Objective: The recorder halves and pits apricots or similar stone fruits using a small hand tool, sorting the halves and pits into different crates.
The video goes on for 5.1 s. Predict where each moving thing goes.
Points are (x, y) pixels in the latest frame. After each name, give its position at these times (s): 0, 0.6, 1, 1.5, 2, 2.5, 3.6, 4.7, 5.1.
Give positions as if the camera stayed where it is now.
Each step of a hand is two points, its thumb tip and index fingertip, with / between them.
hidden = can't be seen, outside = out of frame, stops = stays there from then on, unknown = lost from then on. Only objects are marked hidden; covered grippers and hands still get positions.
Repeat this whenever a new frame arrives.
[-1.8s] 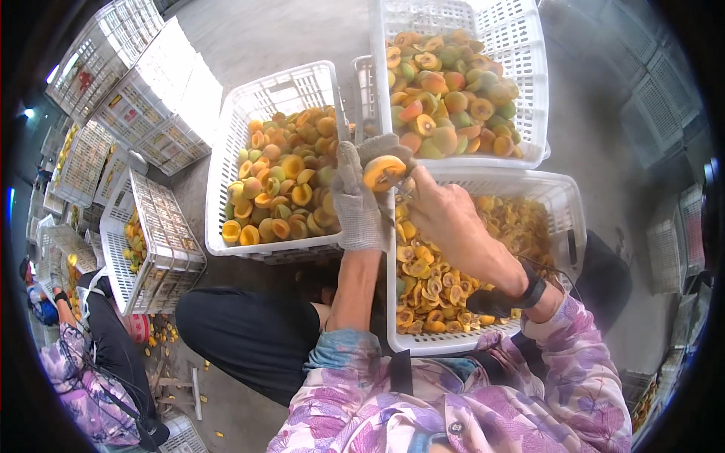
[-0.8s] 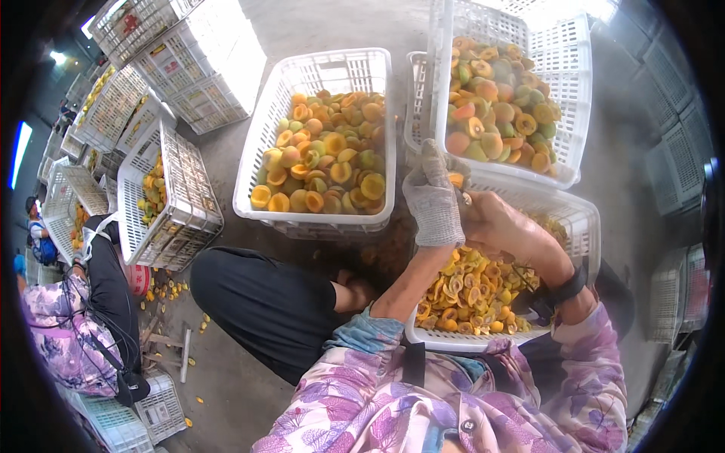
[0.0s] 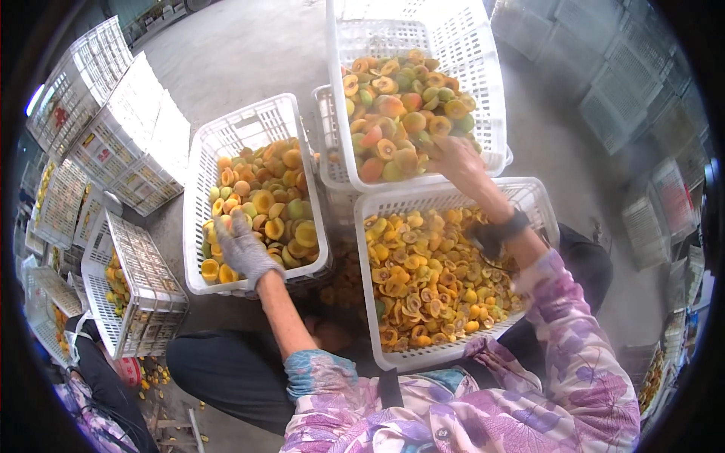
small metal pitting tool: (392, 210) (407, 174) (394, 199) (382, 202) (398, 183) (391, 198) (410, 230) (407, 178) (405, 163)
orange apricot half: hidden (376, 193) (364, 192) (367, 198) (381, 188) (361, 189) (388, 224) hidden hidden
yellow-orange apricot half: hidden hidden hidden hidden hidden hidden hidden (385, 161) (386, 200)
left hand: (238, 205)/(230, 204) (349, 180)/(375, 170) (330, 174)/(350, 165) (333, 180)/(353, 167) (372, 192)/(362, 161) (339, 186)/(353, 165) (362, 181)/(384, 188) (316, 199)/(339, 187) (363, 188)/(384, 176)
right hand: (426, 163)/(431, 153) (397, 209)/(385, 174) (406, 219)/(405, 197) (395, 229)/(393, 200) (390, 216)/(393, 203) (411, 224)/(408, 201) (425, 252)/(426, 239) (384, 170)/(390, 161) (398, 190)/(395, 186)

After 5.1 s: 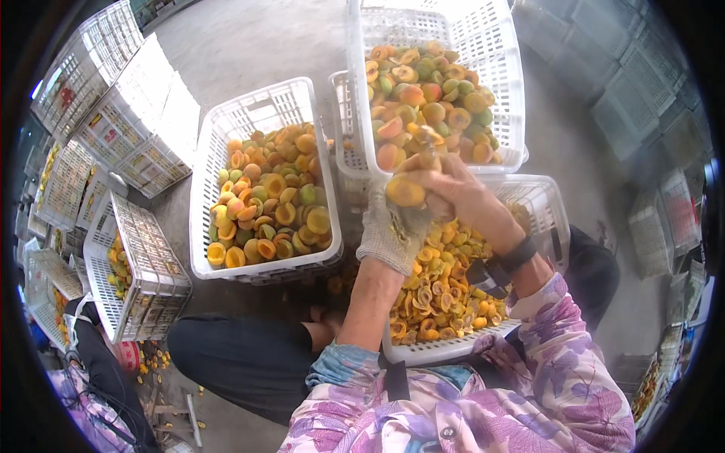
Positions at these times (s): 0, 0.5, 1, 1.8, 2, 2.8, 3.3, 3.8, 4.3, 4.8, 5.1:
small metal pitting tool: (428, 153) (429, 213) (436, 197) (415, 224) (426, 237) (432, 203) (436, 180) (417, 193) (408, 205) (434, 241) (433, 234)
yellow-orange apricot half: (406, 189) (396, 184) (420, 190) (406, 212) (418, 214) hidden hidden hidden hidden hidden hidden
blushed apricot half: (387, 156) (387, 156) (387, 156) (387, 156) (387, 156) (387, 154) (392, 184) (412, 185) (400, 199) (419, 227) hidden
left hand: (382, 176)/(404, 166) (374, 163)/(389, 157) (396, 167)/(414, 161) (382, 176)/(410, 199) (398, 176)/(423, 207) (342, 184)/(365, 173) (365, 168)/(379, 158) (391, 175)/(396, 160) (371, 175)/(395, 177) (378, 173)/(401, 199) (282, 185)/(267, 175)
right hand: (420, 180)/(416, 176) (437, 238)/(444, 232) (446, 218)/(449, 200) (420, 251)/(426, 236) (426, 266)/(436, 261) (409, 133)/(410, 131) (437, 195)/(441, 178) (413, 209)/(426, 192) (417, 229)/(422, 207) (461, 256)/(457, 249) (465, 172)/(455, 166)

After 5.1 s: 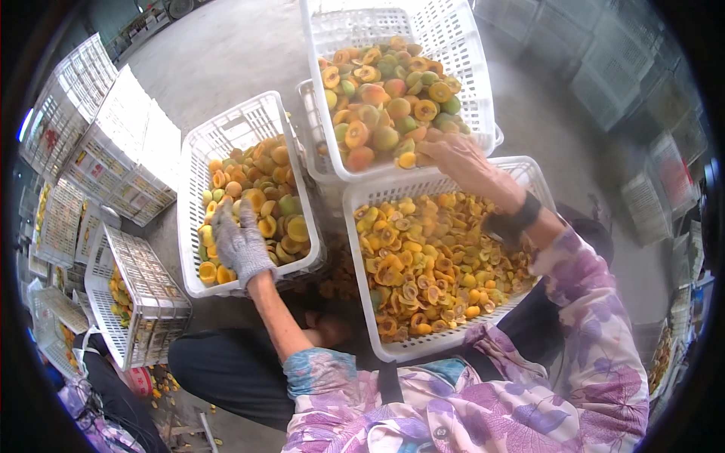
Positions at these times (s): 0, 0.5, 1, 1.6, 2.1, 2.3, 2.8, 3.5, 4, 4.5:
small metal pitting tool: (410, 229) (407, 217) (403, 204) (397, 195) (395, 215) (405, 223) hidden hidden (389, 192) (380, 218)
yellow-green apricot half: hidden hidden (375, 185) (378, 188) (378, 204) (392, 212) (353, 211) hidden hidden hidden
small yellow apricot piece: (407, 160) (385, 167) (378, 213) (391, 223) hidden hidden hidden hidden hidden hidden
orange apricot half: (359, 159) (359, 159) (359, 159) (359, 159) (359, 159) (359, 159) (359, 159) (348, 152) (366, 188) (361, 204)
left hand: (259, 199)/(246, 191) (371, 176)/(387, 175) (350, 172)/(362, 162) (350, 176)/(374, 165) (351, 183)/(375, 181) (369, 184)/(395, 195) (314, 196)/(345, 185) (330, 185)/(350, 174) (338, 175)/(361, 164) (337, 187)/(362, 185)
right hand: (436, 164)/(426, 159) (402, 175)/(401, 162) (415, 221)/(420, 217) (416, 218)/(412, 201) (409, 242)/(412, 227) (412, 251)/(415, 232) (447, 252)/(451, 250) (361, 154)/(370, 142) (407, 214)/(403, 192) (392, 243)/(387, 224)

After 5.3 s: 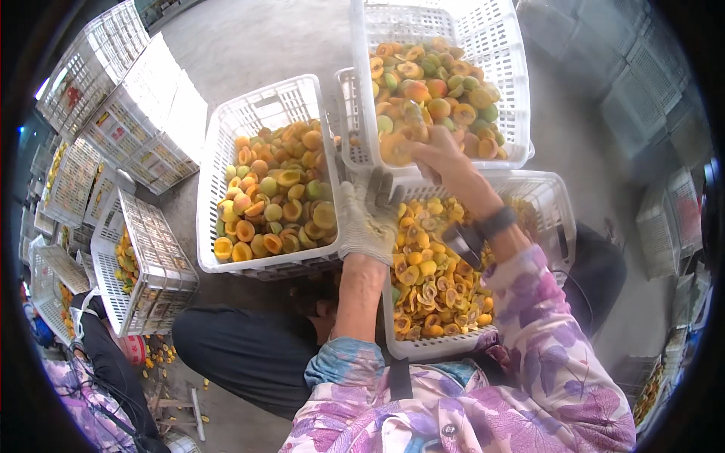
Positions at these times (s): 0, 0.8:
small metal pitting tool: (417, 125) (416, 190)
orange apricot half: (395, 148) (410, 183)
left hand: (348, 176)/(373, 163) (372, 164)/(402, 155)
right hand: (408, 151)/(406, 148) (434, 222)/(431, 198)

